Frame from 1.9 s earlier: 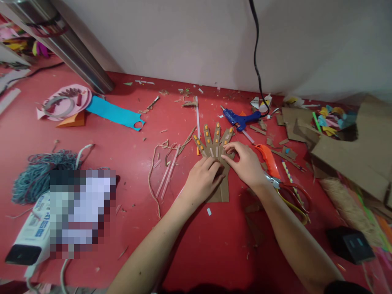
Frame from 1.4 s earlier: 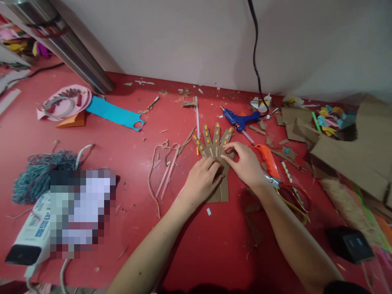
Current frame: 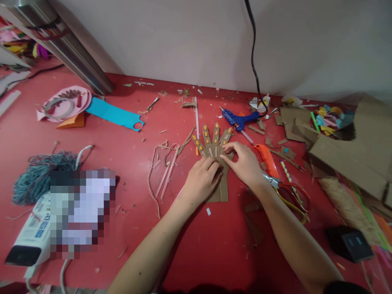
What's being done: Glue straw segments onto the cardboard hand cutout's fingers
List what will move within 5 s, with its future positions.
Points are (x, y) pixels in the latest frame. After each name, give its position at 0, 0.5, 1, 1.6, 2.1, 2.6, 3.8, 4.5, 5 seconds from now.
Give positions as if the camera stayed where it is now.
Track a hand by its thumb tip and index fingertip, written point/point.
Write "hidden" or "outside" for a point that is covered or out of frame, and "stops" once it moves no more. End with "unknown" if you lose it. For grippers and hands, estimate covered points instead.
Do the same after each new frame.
blue hot glue gun: (238, 119) (238, 119) (238, 119) (238, 119) (238, 119) (238, 119) (238, 119) (237, 117) (253, 128)
left hand: (221, 172)/(220, 170) (221, 172)/(221, 170) (221, 172)/(221, 170) (217, 169)/(219, 167) (213, 171)/(213, 173) (220, 176)/(221, 176) (221, 178)/(225, 177) (232, 185)/(226, 177) (229, 183)/(223, 173)
right hand: (223, 155)/(225, 152) (223, 156)/(225, 152) (223, 155)/(225, 152) (222, 155)/(224, 152) (223, 155)/(224, 153) (223, 155)/(224, 153) (235, 149)/(232, 146) (246, 123)/(236, 115) (252, 134)/(250, 130)

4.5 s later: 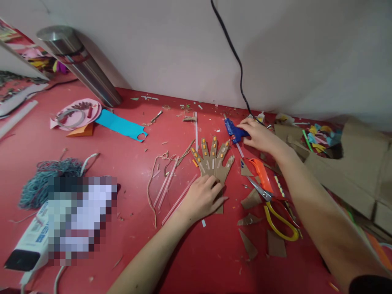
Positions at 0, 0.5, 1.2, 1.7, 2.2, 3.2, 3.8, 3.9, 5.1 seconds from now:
blue hot glue gun: (235, 131) (247, 145) (239, 168) stops
left hand: (228, 198)/(223, 189) (225, 195)/(220, 186) (219, 186)/(216, 182) stops
right hand: (243, 138)/(234, 130) (246, 151)/(245, 147) (238, 169)/(246, 172) (236, 168)/(244, 170) (237, 167)/(248, 170) stops

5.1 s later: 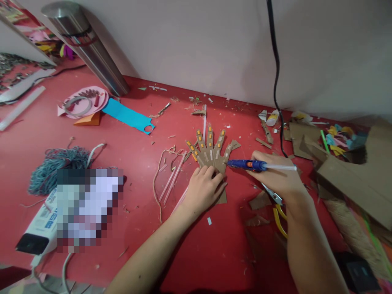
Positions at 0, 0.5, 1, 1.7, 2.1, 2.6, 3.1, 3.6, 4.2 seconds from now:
blue hot glue gun: (249, 165) (247, 167) (247, 167) (245, 167) (243, 168) (262, 158) (244, 140) (242, 133) (247, 135)
short clear straw segment: hidden hidden hidden hidden hidden hidden (212, 183) (215, 181) (223, 171)
left hand: (225, 183)/(222, 178) (225, 183)/(222, 179) (225, 183)/(221, 179) (225, 183)/(222, 179) (225, 183)/(222, 179) (225, 183)/(223, 179) (211, 191)/(216, 178) (214, 187)/(217, 181) (219, 175)/(222, 168)
right hand: (244, 166)/(260, 169) (244, 167)/(260, 170) (244, 168)/(259, 171) (247, 170)/(257, 172) (246, 170)/(257, 172) (260, 158)/(261, 157) (253, 148)/(245, 139) (249, 138)/(241, 131) (235, 174)/(231, 170)

